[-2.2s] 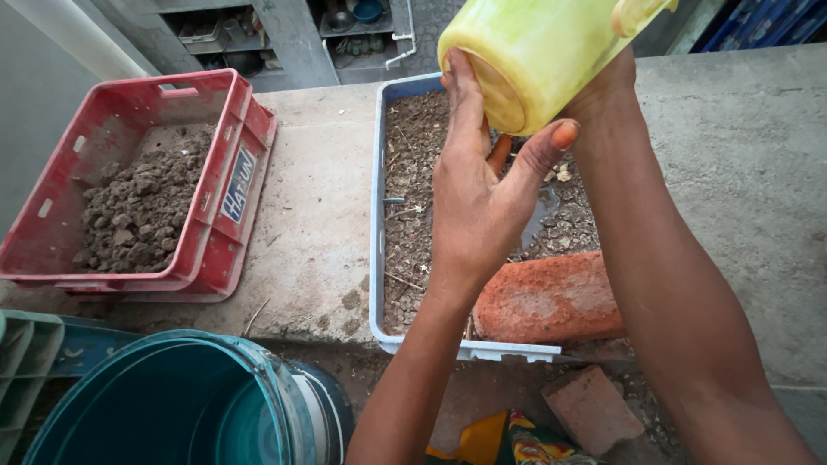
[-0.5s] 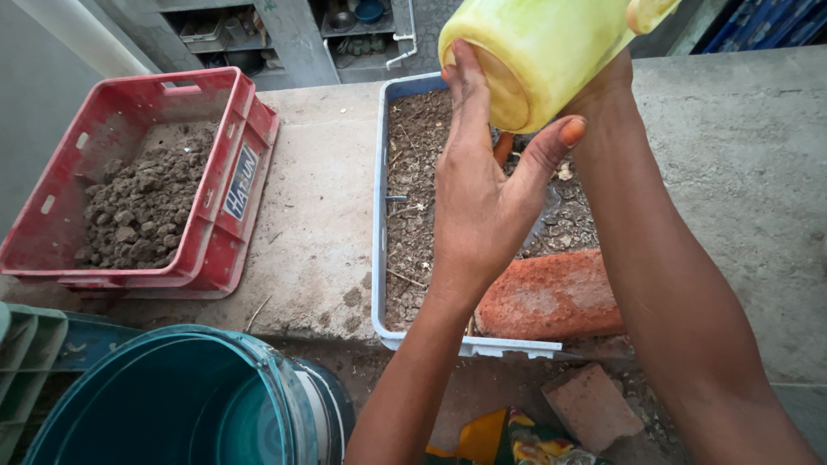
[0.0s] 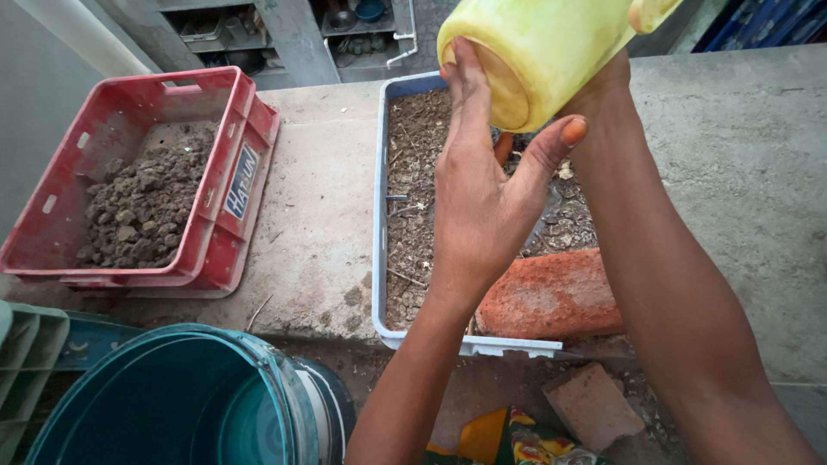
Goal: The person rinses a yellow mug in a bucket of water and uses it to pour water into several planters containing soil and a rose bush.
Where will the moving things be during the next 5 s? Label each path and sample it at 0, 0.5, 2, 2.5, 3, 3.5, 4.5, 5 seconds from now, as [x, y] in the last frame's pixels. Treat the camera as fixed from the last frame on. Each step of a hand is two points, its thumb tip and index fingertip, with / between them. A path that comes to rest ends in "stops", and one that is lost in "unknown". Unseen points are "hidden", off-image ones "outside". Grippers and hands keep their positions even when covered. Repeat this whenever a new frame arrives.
yellow plastic mug: [543, 45] [541, 43] [543, 42] [545, 39] [547, 38] [552, 38] [556, 38] [561, 38]
left hand: [593, 121]/[459, 43] [597, 116]/[457, 44] [585, 119]/[452, 34] [584, 114]/[451, 28] [573, 113]/[448, 25] [567, 108]/[447, 19] [558, 109]/[450, 14] [565, 108]/[453, 14]

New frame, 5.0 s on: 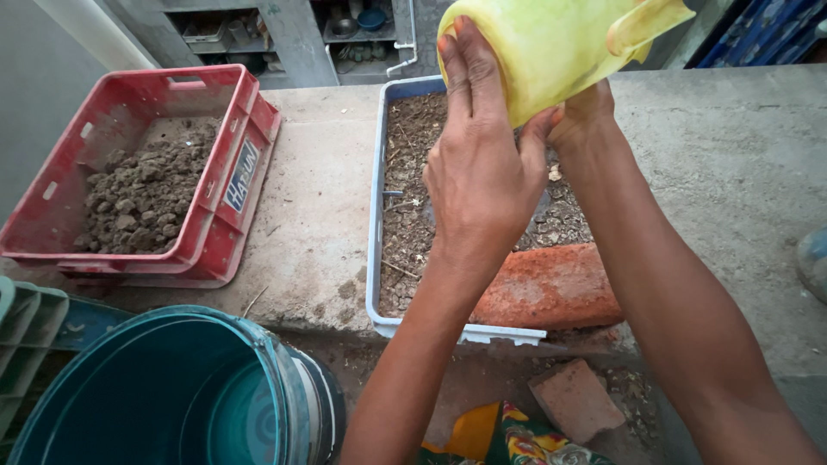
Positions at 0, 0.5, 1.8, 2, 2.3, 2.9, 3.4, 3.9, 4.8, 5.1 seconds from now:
yellow plastic mug: [552, 44] [550, 42] [541, 54] [546, 60] [526, 73] [438, 134] [352, 221] [266, 345] [226, 430] [249, 433]
left hand: [555, 108]/[451, 16] [547, 112]/[452, 15] [534, 121]/[459, 22] [524, 127]/[439, 31] [496, 164]/[422, 93] [399, 204]/[347, 157] [297, 377]/[229, 254] outside/[127, 344] [200, 430]/[208, 409] [219, 416]/[228, 399]
right hand: [575, 6]/[496, 4] [569, 16]/[492, 11] [568, 33]/[504, 22] [585, 22]/[516, 9] [592, 26]/[552, 11] [522, 66]/[455, 78] [386, 179]/[361, 144] [280, 313]/[268, 279] [242, 366]/[235, 338] [256, 417]/[238, 406]

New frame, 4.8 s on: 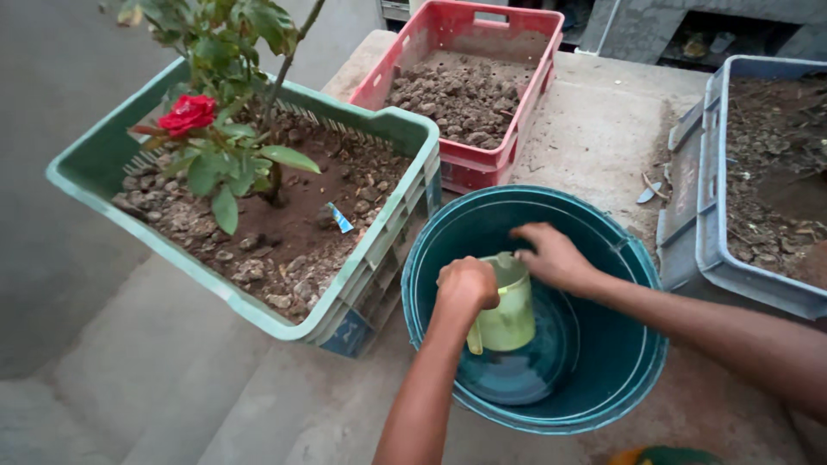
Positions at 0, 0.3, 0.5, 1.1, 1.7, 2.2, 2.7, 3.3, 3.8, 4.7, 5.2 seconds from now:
yellow plastic mug: [501, 305] [501, 321] [493, 319] [504, 343] [508, 338] [506, 317] [511, 243] [351, 127] [159, 62] outside [81, 4]
left hand: [483, 296]/[480, 285] [474, 298]/[474, 290] [472, 297]/[468, 288] [472, 318]/[471, 312] [485, 311]/[477, 312] [480, 314]/[477, 292] [485, 251]/[477, 210] [247, 151]/[265, 99] [117, 162]/[189, 108] [176, 26]/outside [43, 63]/[26, 18]
right hand: [520, 256]/[514, 233] [522, 305]/[499, 293] [509, 306]/[501, 297] [498, 321]/[486, 316] [513, 319]/[495, 315] [523, 304]/[515, 295] [548, 248]/[532, 238] [423, 144]/[409, 117] [238, 34]/outside unknown

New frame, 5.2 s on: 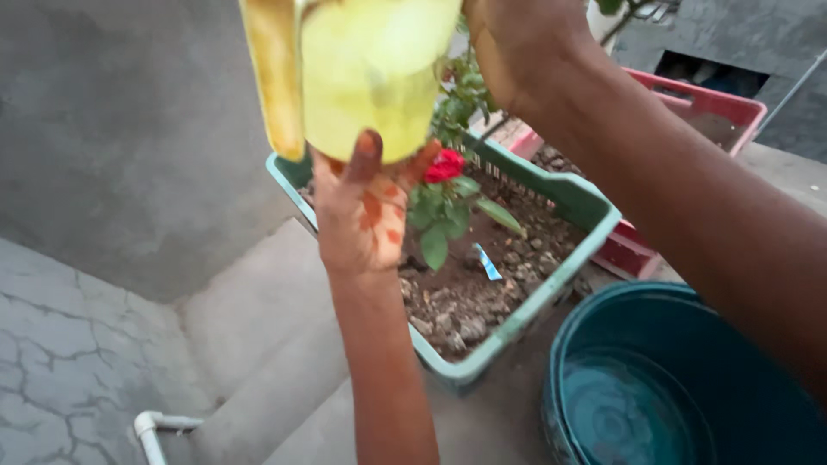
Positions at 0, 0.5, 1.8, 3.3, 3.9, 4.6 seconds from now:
yellow plastic mug: [372, 71] [387, 71] [393, 70] [404, 75] [390, 74] [374, 73]
left hand: [366, 141]/[343, 88] [361, 143]/[348, 95] [352, 121]/[341, 91] [378, 129]/[335, 100] [367, 125]/[322, 106] [358, 128]/[308, 108]
right hand: [483, 9]/[486, 8] outside outside outside/[432, 5] outside outside/[396, 4]

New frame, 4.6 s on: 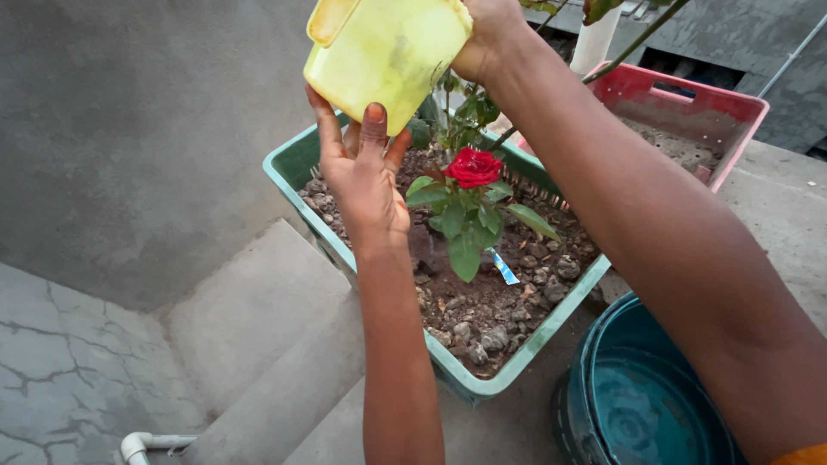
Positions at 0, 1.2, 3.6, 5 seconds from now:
yellow plastic mug: [385, 54] [399, 59] [428, 58] [366, 98]
left hand: [377, 107]/[317, 89] [374, 108]/[327, 82] [394, 99]/[347, 73] [312, 152]/[369, 126]
right hand: outside outside outside [466, 201]/[478, 100]

